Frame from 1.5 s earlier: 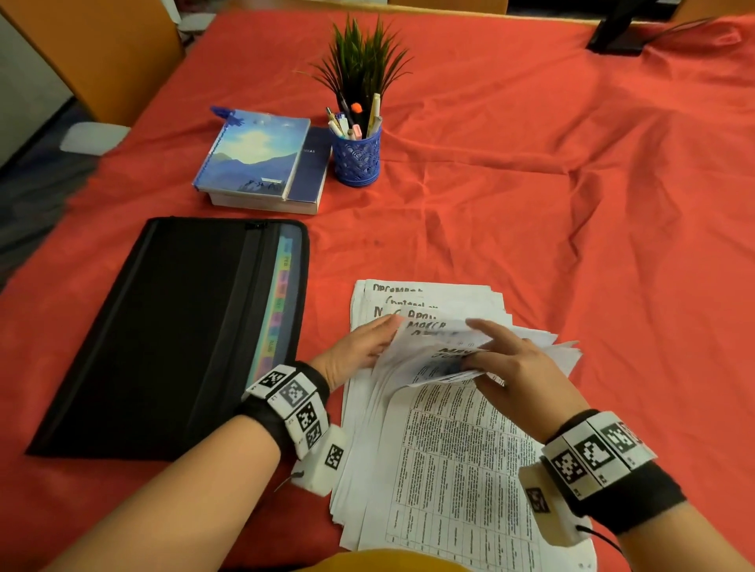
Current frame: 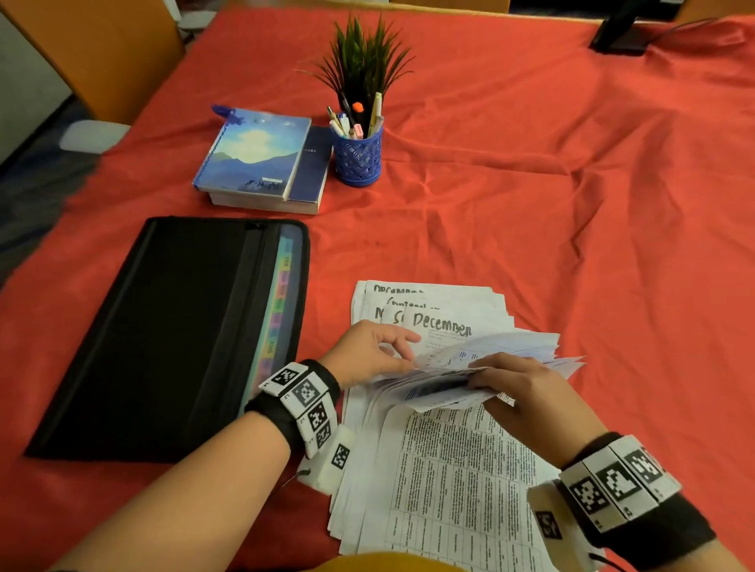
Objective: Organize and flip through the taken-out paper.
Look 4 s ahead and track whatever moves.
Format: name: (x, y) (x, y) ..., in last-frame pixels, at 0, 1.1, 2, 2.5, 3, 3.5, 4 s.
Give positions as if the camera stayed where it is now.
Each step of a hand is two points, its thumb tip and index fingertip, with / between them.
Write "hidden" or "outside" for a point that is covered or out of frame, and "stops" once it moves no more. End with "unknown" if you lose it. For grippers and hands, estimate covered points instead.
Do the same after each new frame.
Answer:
stack of printed papers: (454, 430) (457, 428) (437, 431) (440, 440) (443, 451) (450, 432) (437, 411)
sheet labeled February: hidden (409, 392) (249, 268) (286, 325) (291, 318) (393, 351) hidden
left hand: (413, 368)/(411, 362) (385, 315)/(383, 309) (165, 197)/(168, 176) (229, 254)/(236, 243) (227, 251)/(235, 240) (379, 295)/(385, 307) (376, 353)/(371, 335)
right hand: (490, 403)/(469, 392) (470, 362)/(460, 355) (463, 335)/(455, 324) (454, 357)/(449, 340) (529, 384)/(508, 378) (501, 323)/(488, 276) (493, 344)/(521, 309)

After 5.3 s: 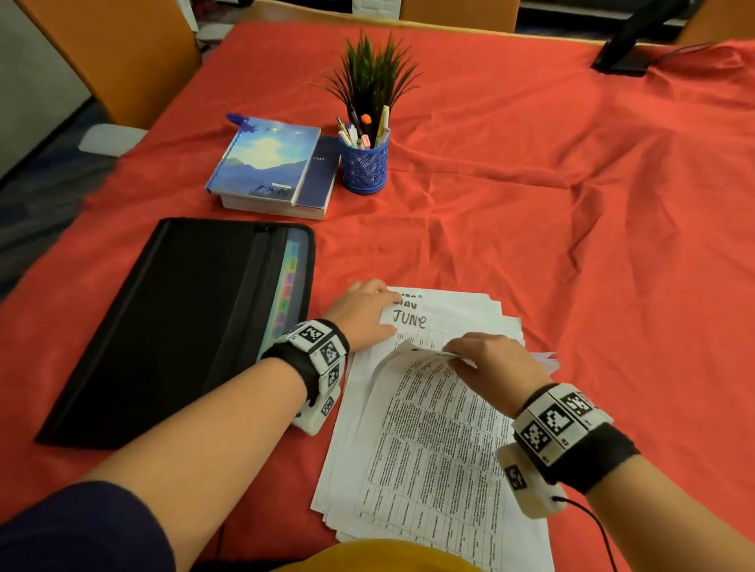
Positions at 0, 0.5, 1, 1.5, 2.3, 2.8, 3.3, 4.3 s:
left hand: (393, 324)/(401, 294) (401, 333)/(400, 334) (387, 312)/(390, 314) (378, 306)/(389, 299) (369, 313)/(380, 303) (375, 312)/(388, 314) (377, 329)/(377, 324) (377, 332)/(382, 330)
right hand: (450, 356)/(441, 354) (448, 361)/(439, 360) (449, 363)/(443, 361) (444, 360)/(438, 362) (443, 359)/(432, 358) (442, 360)/(431, 358) (450, 370)/(433, 364) (455, 379)/(438, 371)

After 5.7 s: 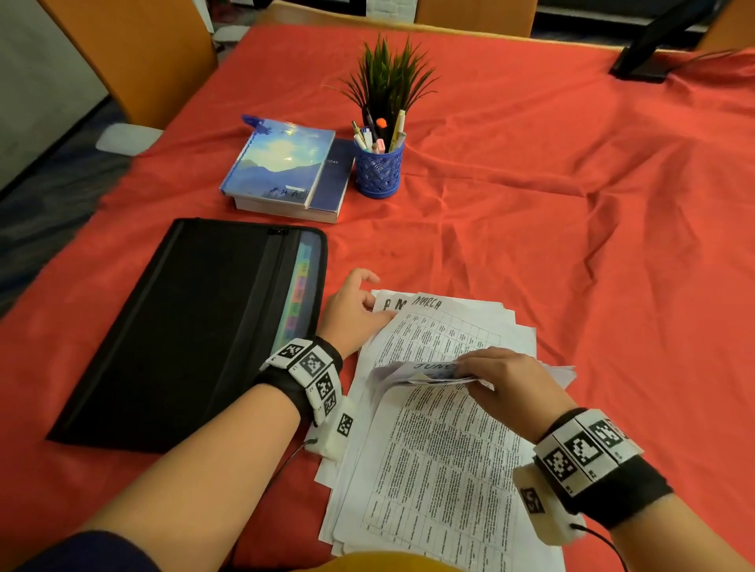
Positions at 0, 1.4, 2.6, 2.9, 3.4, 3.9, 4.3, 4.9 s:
stack of printed papers: (445, 436) (445, 434) (444, 437) (444, 441) (447, 443) (492, 511) (457, 451) (443, 430)
bunch of sheets labeled March and April: (431, 395) (426, 393) (352, 296) (361, 316) (296, 187) (412, 365) (417, 405) (412, 400)
left hand: (400, 312)/(382, 284) (384, 319)/(397, 295) (301, 239)/(309, 228) (317, 260)/(324, 254) (210, 116)/(216, 105) (355, 300)/(364, 294) (403, 359)/(406, 353) (396, 355)/(396, 344)
right hand: (474, 391)/(456, 381) (476, 393)/(457, 384) (462, 370)/(445, 362) (467, 381)/(449, 376) (469, 369)/(465, 364) (601, 446)/(574, 435) (479, 355)/(469, 336) (476, 353)/(468, 350)

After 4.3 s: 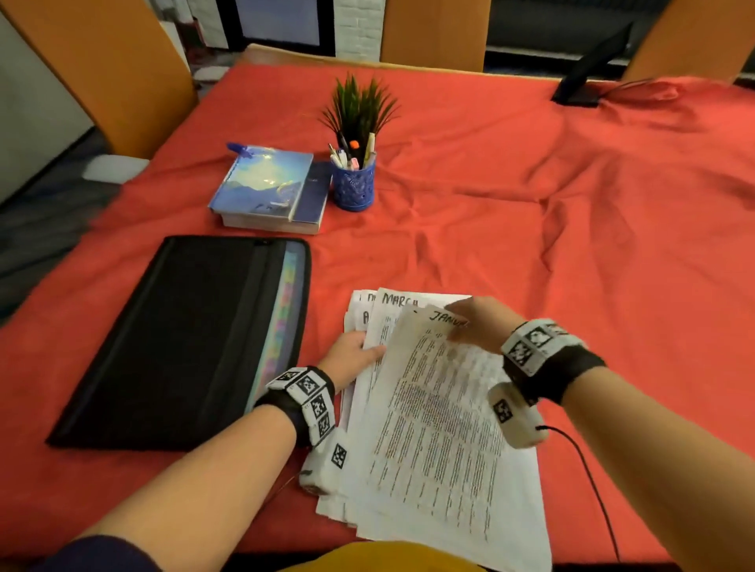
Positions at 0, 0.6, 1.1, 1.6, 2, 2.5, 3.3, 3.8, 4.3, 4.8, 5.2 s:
stack of printed papers: (439, 425) (426, 409) stops
left hand: (386, 348)/(388, 344) (379, 345)/(379, 337) (373, 336)/(378, 329) (384, 334)/(384, 325) (377, 315)/(390, 325) (386, 301)/(400, 298) (386, 333)/(377, 314) (386, 335)/(387, 319) (379, 338)/(377, 315) (378, 327)/(386, 301) (388, 307)/(391, 307)
right hand: (452, 336)/(443, 322) (451, 337)/(443, 335) (437, 341)/(430, 332) (438, 349)/(425, 317) (437, 343)/(435, 300) (441, 361)/(429, 329) (436, 364)/(421, 351) (435, 374)/(420, 358) (436, 369)/(423, 353) (439, 366)/(424, 357) (441, 372)/(426, 360)

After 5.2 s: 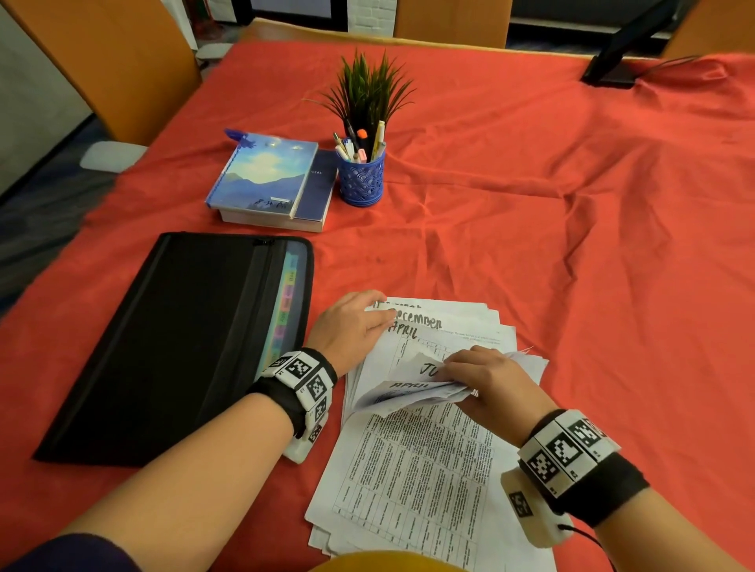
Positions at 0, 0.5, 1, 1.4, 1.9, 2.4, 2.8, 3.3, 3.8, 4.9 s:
stack of printed papers: (434, 433) (435, 434) (433, 440) (431, 447) (451, 446) (437, 427) (454, 422) (432, 441) (430, 437) (430, 432)
sheet labeled April: (427, 410) (425, 407) (361, 315) (271, 261) (390, 378) hidden hidden hidden hidden hidden
left hand: (394, 320)/(397, 318) (390, 351)/(386, 328) (303, 252)/(308, 242) (188, 200)/(191, 185) (367, 328)/(376, 322) (405, 382)/(404, 361) (408, 389)/(410, 363) (401, 401)/(402, 384) (386, 337)/(383, 336) (386, 338)/(386, 327)
right hand: (450, 395)/(434, 382) (460, 398)/(442, 393) (453, 358)/(437, 349) (478, 377)/(460, 370) (491, 361)/(480, 346) (469, 333)/(458, 313) (466, 325)/(467, 291) (451, 367)/(448, 356) (445, 389)/(432, 385) (442, 379)/(429, 376)

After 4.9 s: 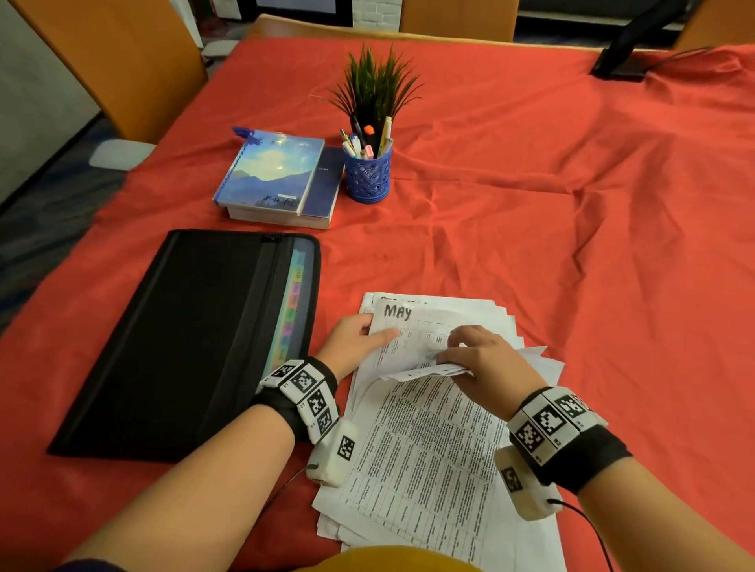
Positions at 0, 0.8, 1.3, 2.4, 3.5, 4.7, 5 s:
stack of printed papers: (439, 428) (438, 426) (436, 433) (469, 476) (434, 419) stops
sheet labeled May: (425, 399) (424, 397) (362, 321) (390, 390) hidden hidden hidden
left hand: (394, 334)/(393, 323) (385, 347)/(368, 358) (307, 276)/(312, 264) (367, 332)/(371, 329) (373, 327)/(369, 316) (380, 343)/(393, 344) (374, 323)/(375, 308)
right hand: (451, 375)/(437, 372) (457, 380)/(438, 376) (455, 365)/(440, 364) (525, 383)/(512, 383) (465, 372)/(446, 366) (461, 379)/(449, 371) (451, 379)/(449, 371)

